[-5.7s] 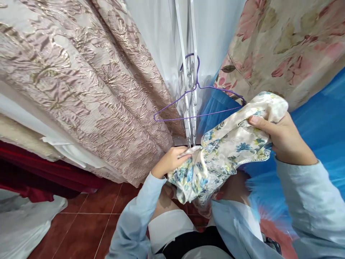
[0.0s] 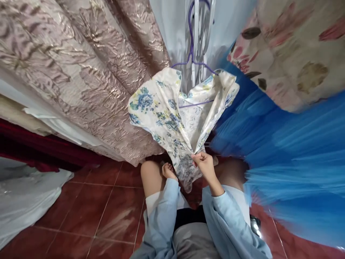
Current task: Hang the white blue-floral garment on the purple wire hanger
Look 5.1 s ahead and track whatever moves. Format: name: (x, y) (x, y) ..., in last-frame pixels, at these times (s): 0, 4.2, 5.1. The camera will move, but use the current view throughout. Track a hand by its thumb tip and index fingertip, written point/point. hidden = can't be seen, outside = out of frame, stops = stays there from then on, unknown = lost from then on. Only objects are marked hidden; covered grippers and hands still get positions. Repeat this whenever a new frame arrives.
white blue-floral garment: (175, 126) (193, 178) (207, 173)
right hand: (190, 155)/(194, 160) (199, 139)/(194, 147) (244, 134)/(248, 131)

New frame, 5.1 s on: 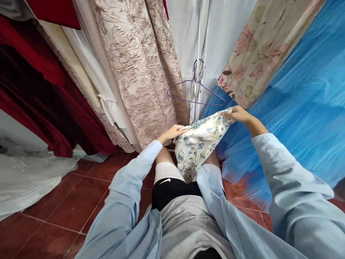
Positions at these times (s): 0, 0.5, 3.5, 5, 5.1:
white blue-floral garment: (198, 142) (207, 125) (195, 148) (194, 138) (197, 132)
purple wire hanger: (196, 86) (196, 86) (192, 123) (207, 82) (210, 78)
left hand: (189, 131)/(185, 134) (200, 123)/(198, 123) (173, 111)/(174, 111) (163, 105)/(166, 109) (166, 113)/(167, 116)

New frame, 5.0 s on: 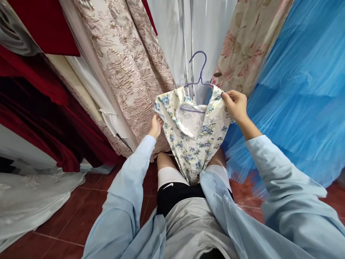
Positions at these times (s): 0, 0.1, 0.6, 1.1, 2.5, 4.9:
white blue-floral garment: (193, 140) (195, 134) (196, 126) (198, 132) (197, 130) (195, 128)
purple wire hanger: (198, 86) (200, 83) (193, 86) (191, 93) (193, 95) (193, 95)
left hand: (160, 113)/(164, 116) (164, 120)/(165, 122) (186, 111)/(187, 112) (187, 122)/(187, 119) (195, 151)/(195, 152) (198, 153)/(198, 156)
right hand: (222, 94)/(222, 100) (224, 91)/(225, 97) (211, 91)/(215, 98) (211, 99)/(213, 103) (195, 145)/(194, 143) (197, 98)/(197, 99)

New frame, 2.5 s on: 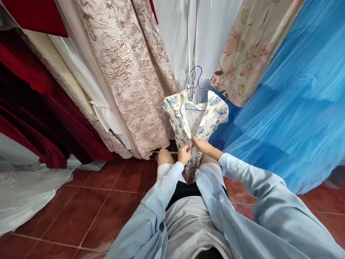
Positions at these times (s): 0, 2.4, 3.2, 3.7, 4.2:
white blue-floral garment: (195, 128) (195, 126) (196, 126) (183, 129) (191, 160)
left hand: (193, 149)/(193, 150) (197, 151)/(196, 155) (200, 88)/(196, 93) unknown
right hand: (193, 144)/(192, 142) (198, 95)/(198, 97) (193, 109)/(192, 112) (187, 137)/(188, 142) (189, 143)/(188, 143)

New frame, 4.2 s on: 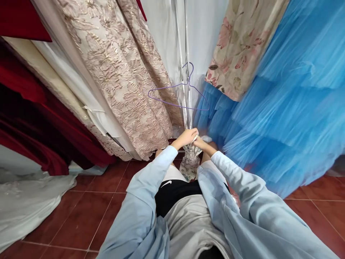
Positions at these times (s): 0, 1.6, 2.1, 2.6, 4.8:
white blue-floral garment: (190, 158) (181, 144) (178, 132) (187, 138) (192, 127)
right hand: (187, 142)/(187, 142) (202, 137)/(201, 135) (195, 136)/(196, 136) (196, 138)/(196, 137) (223, 99)/(216, 99)

